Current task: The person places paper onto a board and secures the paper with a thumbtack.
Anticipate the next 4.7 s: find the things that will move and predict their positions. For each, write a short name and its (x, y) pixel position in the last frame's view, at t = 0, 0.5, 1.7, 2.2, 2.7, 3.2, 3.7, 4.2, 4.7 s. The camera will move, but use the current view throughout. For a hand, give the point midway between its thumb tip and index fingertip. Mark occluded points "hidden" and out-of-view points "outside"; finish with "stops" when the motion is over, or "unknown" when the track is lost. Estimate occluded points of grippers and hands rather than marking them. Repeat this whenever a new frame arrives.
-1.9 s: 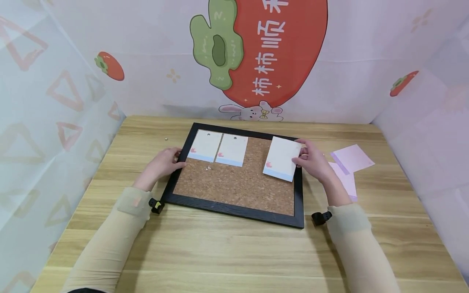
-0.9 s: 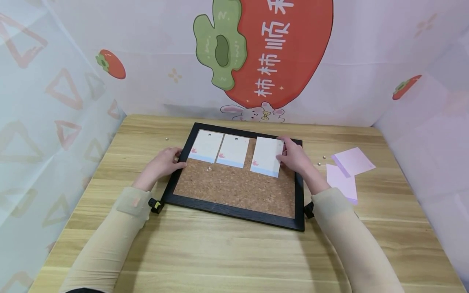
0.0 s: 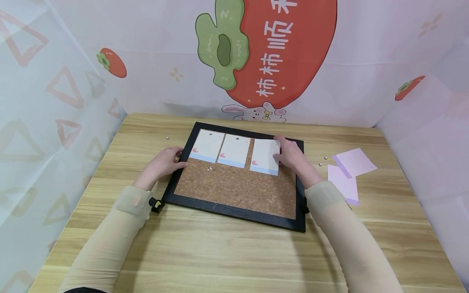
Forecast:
left hand: (181, 156) (181, 156) (181, 156) (181, 156) (181, 156) (181, 156) (181, 156) (177, 146) (168, 135)
right hand: (271, 146) (268, 147) (269, 147) (267, 155) (268, 162) stops

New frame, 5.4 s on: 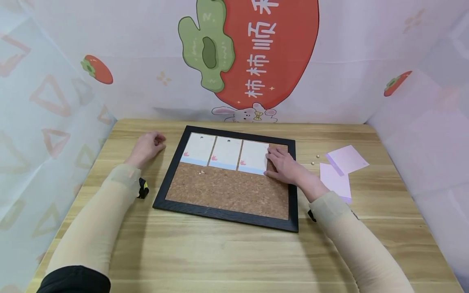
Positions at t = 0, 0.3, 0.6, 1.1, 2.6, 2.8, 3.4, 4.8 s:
small metal thumbtack: hidden hidden (159, 143) (157, 144) (180, 140) (185, 140) (202, 142) (246, 146)
left hand: (160, 142) (157, 142) (155, 142) (153, 144) (174, 141) (179, 141) (198, 143) (243, 145)

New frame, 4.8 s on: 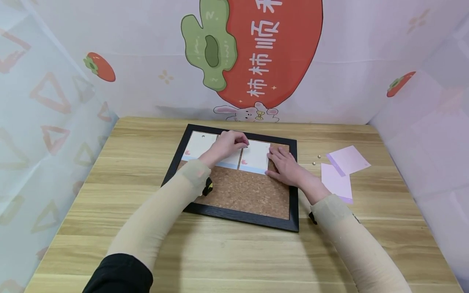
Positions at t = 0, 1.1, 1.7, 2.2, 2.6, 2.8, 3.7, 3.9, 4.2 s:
small metal thumbtack: (248, 146) (258, 144) stops
left hand: (244, 145) (256, 143) stops

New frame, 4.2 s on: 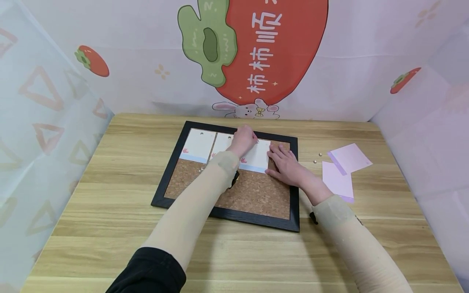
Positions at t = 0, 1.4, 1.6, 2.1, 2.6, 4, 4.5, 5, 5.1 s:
left hand: (253, 141) (254, 142) (254, 142) (249, 137) (236, 133) (167, 152) (169, 159) stops

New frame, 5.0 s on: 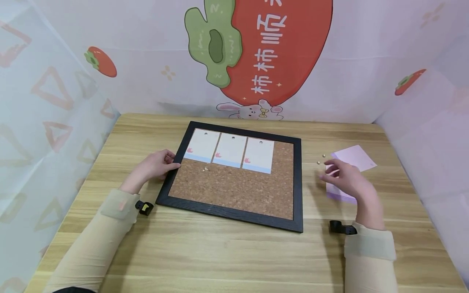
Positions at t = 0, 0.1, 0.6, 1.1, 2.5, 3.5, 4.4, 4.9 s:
purple note paper: (339, 186) (339, 186) (341, 183) (340, 182) (337, 181) (330, 180) (327, 176) (309, 175)
right hand: (319, 171) (327, 174) (346, 189) (343, 192) (340, 183) (339, 171) (340, 172) (319, 167)

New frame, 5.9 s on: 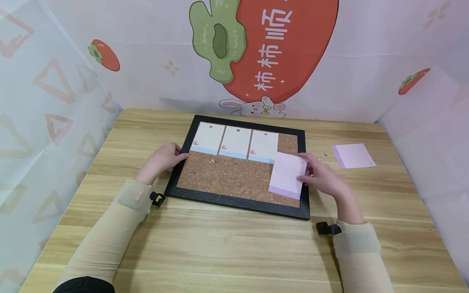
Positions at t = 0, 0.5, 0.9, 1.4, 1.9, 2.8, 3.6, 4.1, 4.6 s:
purple note paper: (288, 176) (284, 180) (283, 181) (283, 183) stops
left hand: (180, 155) (180, 155) (180, 155) (180, 154) (180, 155) (180, 155) (180, 154) (200, 155) (247, 185)
right hand: (294, 167) (290, 169) (288, 171) (288, 173) (287, 174) (287, 174) stops

